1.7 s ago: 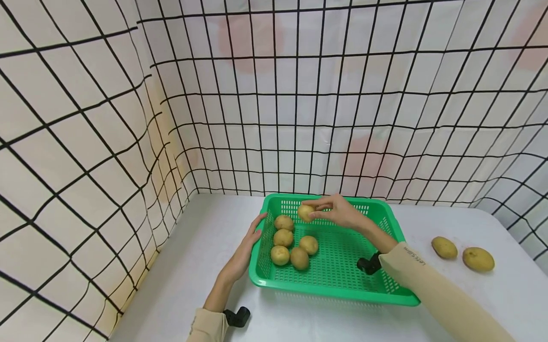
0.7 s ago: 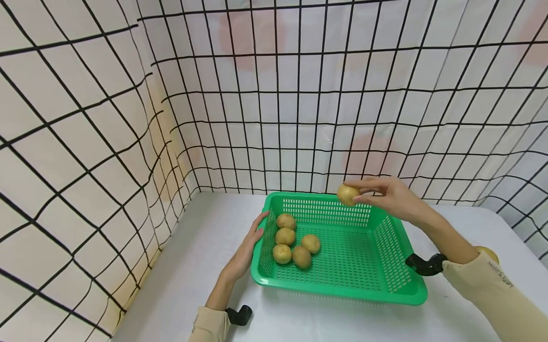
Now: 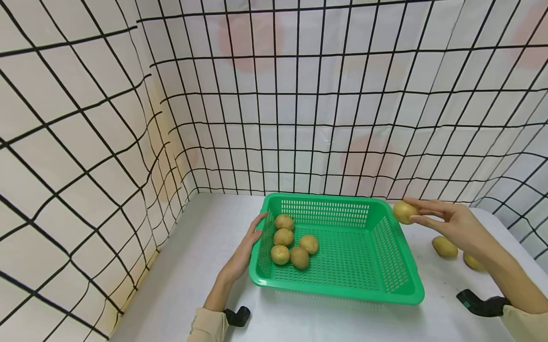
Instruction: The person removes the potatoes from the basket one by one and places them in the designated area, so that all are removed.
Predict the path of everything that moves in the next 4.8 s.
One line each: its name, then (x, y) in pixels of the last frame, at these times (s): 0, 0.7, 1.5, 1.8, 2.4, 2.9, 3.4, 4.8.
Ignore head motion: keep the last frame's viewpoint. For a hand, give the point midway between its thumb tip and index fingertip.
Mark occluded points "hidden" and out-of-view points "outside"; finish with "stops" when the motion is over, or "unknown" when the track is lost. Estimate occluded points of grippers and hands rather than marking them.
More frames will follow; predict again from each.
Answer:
small yellow potato: (404, 212) (424, 240) (419, 252) (419, 253) (420, 253) (418, 249) stops
right hand: (411, 207) (430, 236) (422, 248) (422, 247) (424, 248) (427, 244) (421, 217) (328, 208)

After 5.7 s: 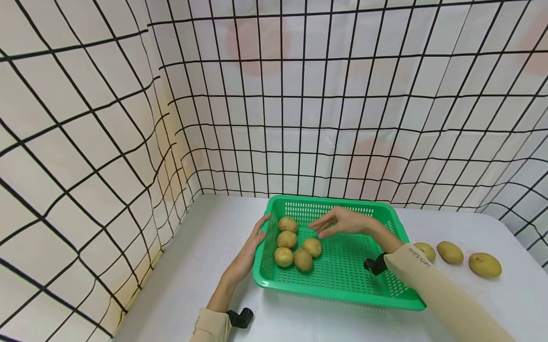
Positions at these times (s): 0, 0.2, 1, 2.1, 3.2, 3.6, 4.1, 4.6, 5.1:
oval yellow potato: (313, 247) (313, 247) (313, 247) (312, 247) (311, 247) (311, 247) (312, 246) (314, 242) (317, 224)
right hand: (318, 232) (317, 235) (314, 243) (313, 246) (312, 247) (312, 248) (313, 248) (314, 242) (319, 225)

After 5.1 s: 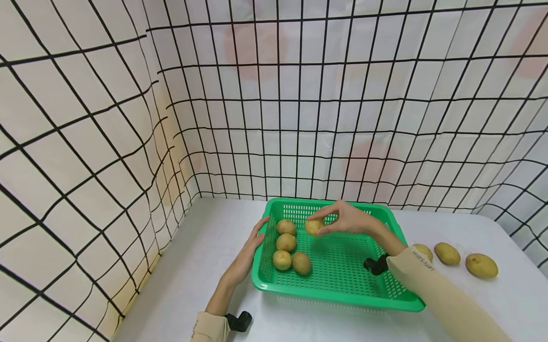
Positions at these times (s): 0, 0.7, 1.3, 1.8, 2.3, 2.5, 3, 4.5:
oval yellow potato: (314, 226) (355, 207) (419, 223) (444, 243) (453, 267) (452, 272) (450, 276) (451, 277)
right hand: (317, 228) (357, 207) (420, 221) (443, 239) (457, 264) (455, 265) (450, 269) (461, 260)

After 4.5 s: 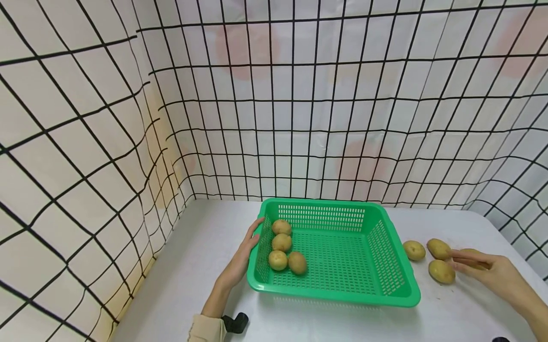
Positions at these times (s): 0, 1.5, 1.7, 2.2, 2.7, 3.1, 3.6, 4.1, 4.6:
right hand: (452, 256) (364, 200) (350, 200) (324, 210) (314, 220) (309, 231) (304, 244) (303, 254) (301, 257)

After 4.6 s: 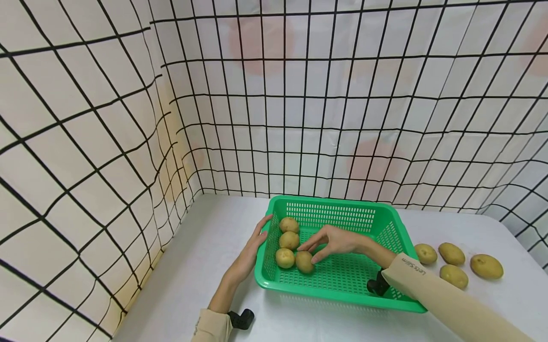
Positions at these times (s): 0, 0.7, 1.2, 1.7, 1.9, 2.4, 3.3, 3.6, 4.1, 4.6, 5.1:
brownish potato: (305, 262) (305, 262) (304, 263) (304, 263) (304, 263) (306, 258) (306, 246) (307, 240) (311, 232) (321, 227) (338, 218)
right hand: (309, 256) (308, 258) (308, 259) (307, 261) (307, 260) (308, 255) (310, 243) (311, 237) (315, 229) (326, 222) (345, 214)

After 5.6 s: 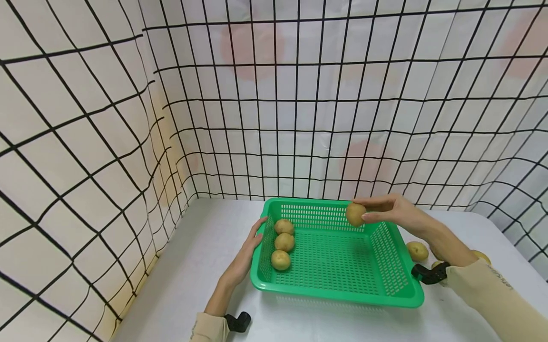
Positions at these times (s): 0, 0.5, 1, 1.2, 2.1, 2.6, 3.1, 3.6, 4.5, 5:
brownish potato: (356, 214) (385, 215) (411, 225) (419, 229) (464, 258) (468, 269) (472, 281) (472, 281) (470, 276) (470, 276)
right hand: (363, 210) (393, 209) (418, 218) (427, 223) (468, 250) unknown

